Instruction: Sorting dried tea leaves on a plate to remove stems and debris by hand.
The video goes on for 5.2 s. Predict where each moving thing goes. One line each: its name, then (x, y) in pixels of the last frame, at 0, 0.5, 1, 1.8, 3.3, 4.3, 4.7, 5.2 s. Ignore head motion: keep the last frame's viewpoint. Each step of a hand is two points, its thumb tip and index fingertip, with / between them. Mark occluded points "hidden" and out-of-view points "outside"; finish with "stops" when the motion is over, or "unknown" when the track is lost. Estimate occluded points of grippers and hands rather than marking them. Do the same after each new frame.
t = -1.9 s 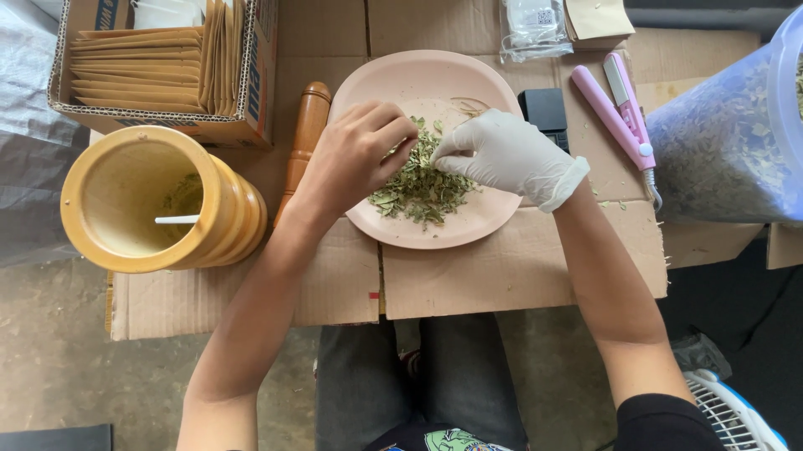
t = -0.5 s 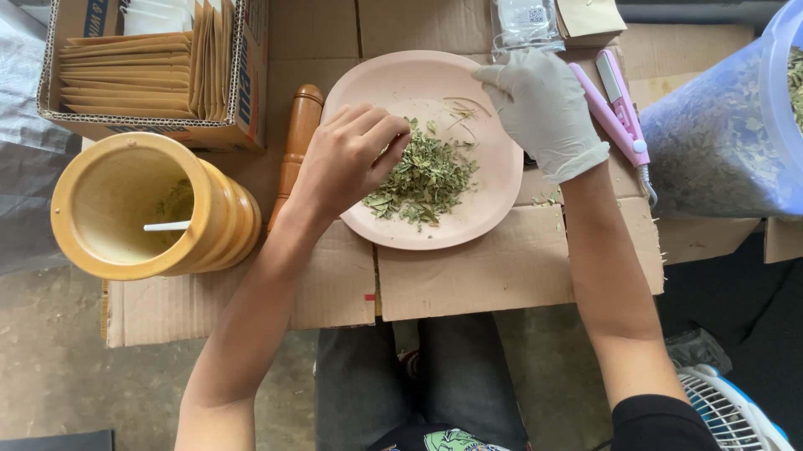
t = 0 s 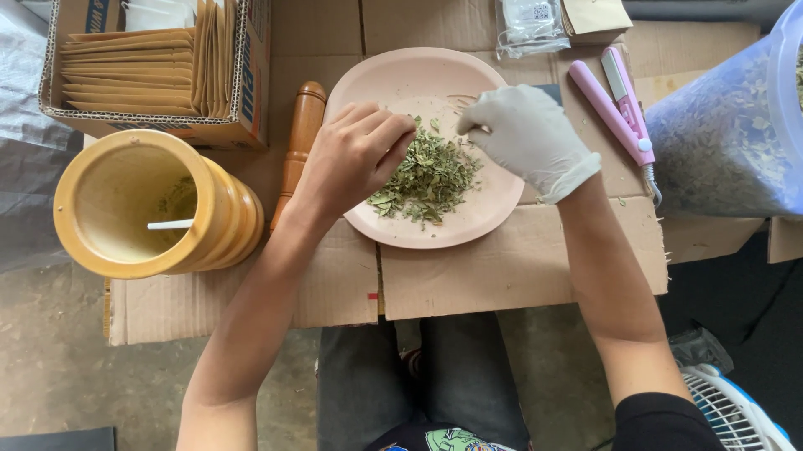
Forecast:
pile of dried green tea leaves: (425, 177) (425, 177) (425, 177) (425, 177) (425, 177) (407, 190) (408, 188) (403, 183)
thin dried tea stem: hidden (476, 146) (475, 142) (490, 120) hidden hidden hidden hidden
left hand: (409, 132)/(406, 135) (408, 134)/(407, 137) (408, 135)/(407, 137) (411, 134)/(408, 136) (409, 134)/(408, 136) (406, 126)/(404, 127) (400, 121)/(400, 123) (378, 107)/(385, 108)
right hand: (476, 131)/(466, 135) (496, 148)/(489, 145) (492, 142)/(493, 142) (505, 120)/(510, 114) (465, 119)/(459, 120) (409, 204)/(406, 167) (406, 151)/(395, 143) (407, 174)/(407, 158)

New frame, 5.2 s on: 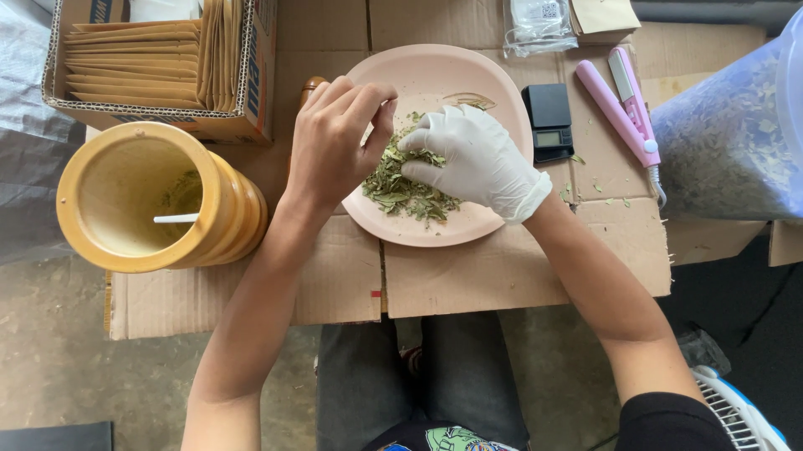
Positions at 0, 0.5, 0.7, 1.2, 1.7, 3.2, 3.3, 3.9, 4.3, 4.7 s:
pile of dried green tea leaves: (406, 179) (414, 177) (414, 177) (423, 173) (423, 173) (423, 173) (423, 173) (423, 173) (399, 179) (399, 187)
thin dried tea stem: hidden hidden hidden (406, 133) (415, 119) (482, 101) (482, 101) hidden hidden hidden
left hand: (383, 103)/(390, 103) (387, 104)/(394, 101) (387, 107)/(395, 102) (388, 108)/(394, 102) (411, 122)/(413, 115) (401, 114)/(401, 103) (402, 114)/(402, 103) (379, 105)/(385, 93) (369, 92)/(375, 85) (390, 120)/(385, 126)
right hand: (410, 170)/(410, 154) (425, 150)/(405, 136) (427, 146)/(407, 137) (429, 140)/(411, 136) (427, 139)/(421, 126) (500, 102)/(506, 102) (502, 99)/(505, 98) (446, 123)/(437, 114) (389, 196)/(375, 175) (395, 177)/(399, 164)

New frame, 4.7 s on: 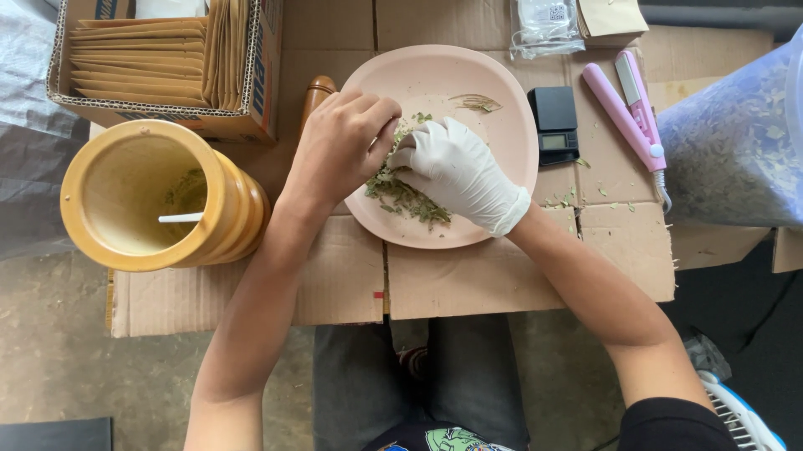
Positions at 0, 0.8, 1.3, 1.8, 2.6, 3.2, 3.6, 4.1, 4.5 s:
pile of dried green tea leaves: (404, 187) (428, 178) (428, 178) (428, 178) (428, 178) (428, 178) (406, 179) (403, 180) (412, 182)
thin dried tea stem: hidden (402, 146) (399, 144) (418, 147) (474, 98) hidden hidden hidden hidden
left hand: (396, 119)/(390, 125) (403, 160)/(389, 150) (395, 143)/(383, 146) (390, 131)/(382, 136) (395, 124)/(390, 128) (376, 116)/(383, 111) (370, 122)/(368, 126) (382, 126)/(374, 133) (386, 124)/(380, 130)
right hand: (399, 176)/(403, 163) (409, 150)/(401, 144) (412, 151)/(406, 146) (426, 151)/(429, 149) (485, 89)/(486, 90) (505, 69)/(501, 66) (399, 161)/(402, 151) (405, 167)/(398, 157) (401, 161)/(394, 151)

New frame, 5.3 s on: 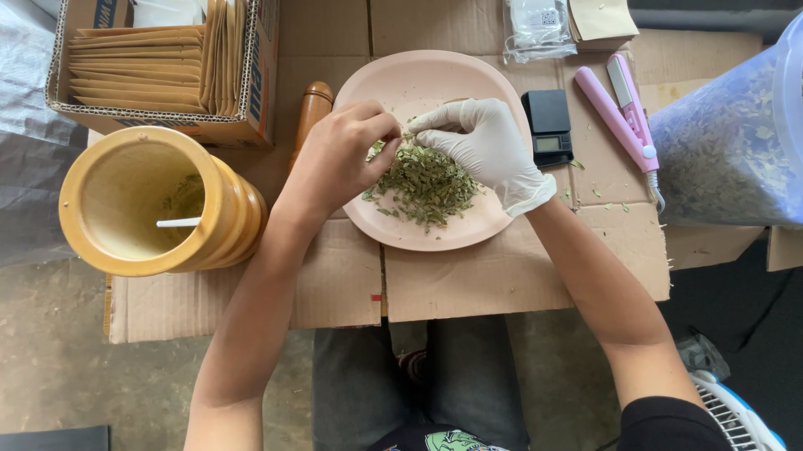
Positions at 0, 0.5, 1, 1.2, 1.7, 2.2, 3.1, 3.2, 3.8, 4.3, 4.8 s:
thin dried tea stem: (405, 135) (405, 136) (407, 138) (408, 138) (411, 136) (413, 129) (468, 102) (470, 104) hidden hidden hidden
left hand: (395, 144)/(389, 142) (396, 147)/(386, 148) (405, 137)/(394, 146) (407, 136)/(395, 147) (397, 129)/(393, 136) (401, 136)/(398, 134) (398, 131)/(399, 126) (398, 131)/(397, 126) (416, 169)/(410, 157) (421, 149)/(418, 139) (425, 146)/(424, 141)
right hand: (412, 144)/(409, 125) (422, 149)/(420, 134) (409, 148)/(414, 141) (408, 146)/(416, 141) (420, 141)/(422, 143) (429, 136)/(422, 131) (480, 102)/(476, 95) (482, 101)/(481, 90) (449, 183)/(446, 159) (441, 156)/(430, 143) (435, 155)/(428, 133)

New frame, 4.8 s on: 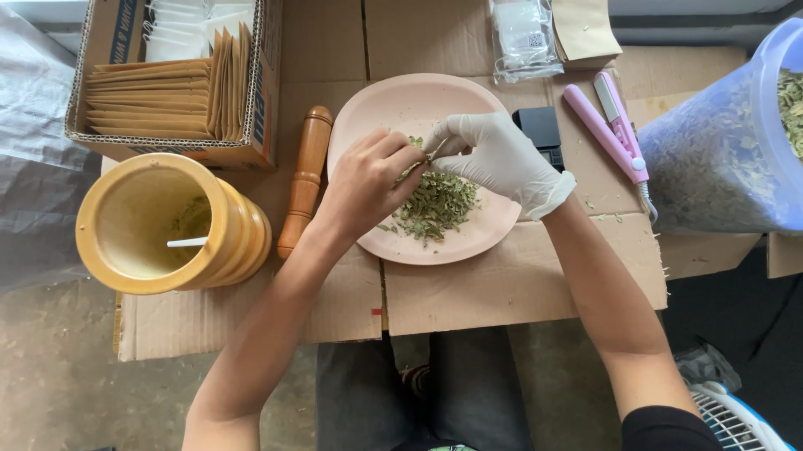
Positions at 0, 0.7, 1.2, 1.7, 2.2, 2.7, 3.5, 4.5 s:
thin dried tea stem: (428, 159) (424, 159) (424, 144) (424, 154) (426, 147) (431, 143) (469, 122) hidden
left hand: (424, 164)/(423, 160) (413, 157)/(411, 160) (417, 160)/(413, 150) (424, 155)/(432, 139) (417, 147)/(424, 148) (412, 146)/(415, 149) (419, 161)/(417, 163) (416, 155)/(418, 155)
right hand: (433, 173)/(427, 153) (438, 169)/(424, 156) (438, 145)/(426, 125) (428, 157)/(418, 117) (436, 155)/(424, 116) (440, 152)/(432, 113) (482, 119)/(464, 95) (429, 158)/(428, 148)

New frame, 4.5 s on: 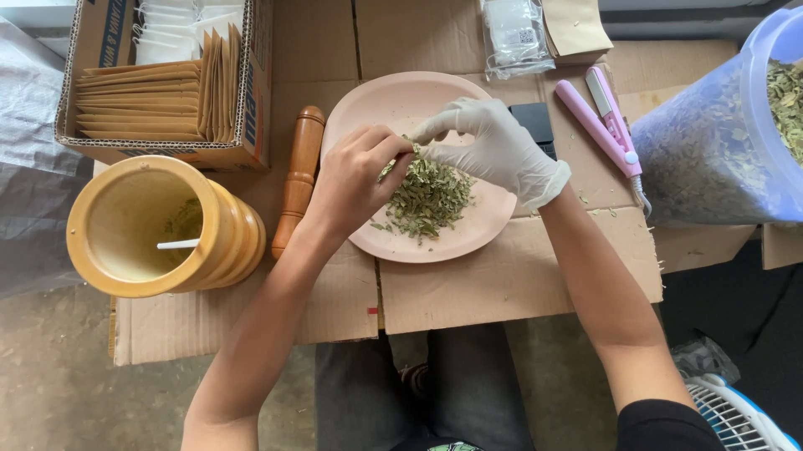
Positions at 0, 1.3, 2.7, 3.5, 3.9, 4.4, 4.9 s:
thin dried tea stem: (415, 145) (415, 153) (461, 118) hidden hidden hidden hidden
thin dried tea stem: hidden hidden hidden hidden (458, 157) (461, 155) (460, 120)
left hand: (407, 153)/(408, 153) (408, 157)/(405, 159) (411, 162)/(396, 167) (397, 152)/(398, 146) (406, 164)/(405, 153) (401, 157)/(400, 154) (395, 158)/(397, 153)
right hand: (420, 156)/(419, 145) (425, 153)/(428, 154) (475, 110)/(470, 107) (436, 157)/(437, 150) (469, 162)/(468, 152) (460, 166)/(473, 157) (474, 113)/(477, 117)

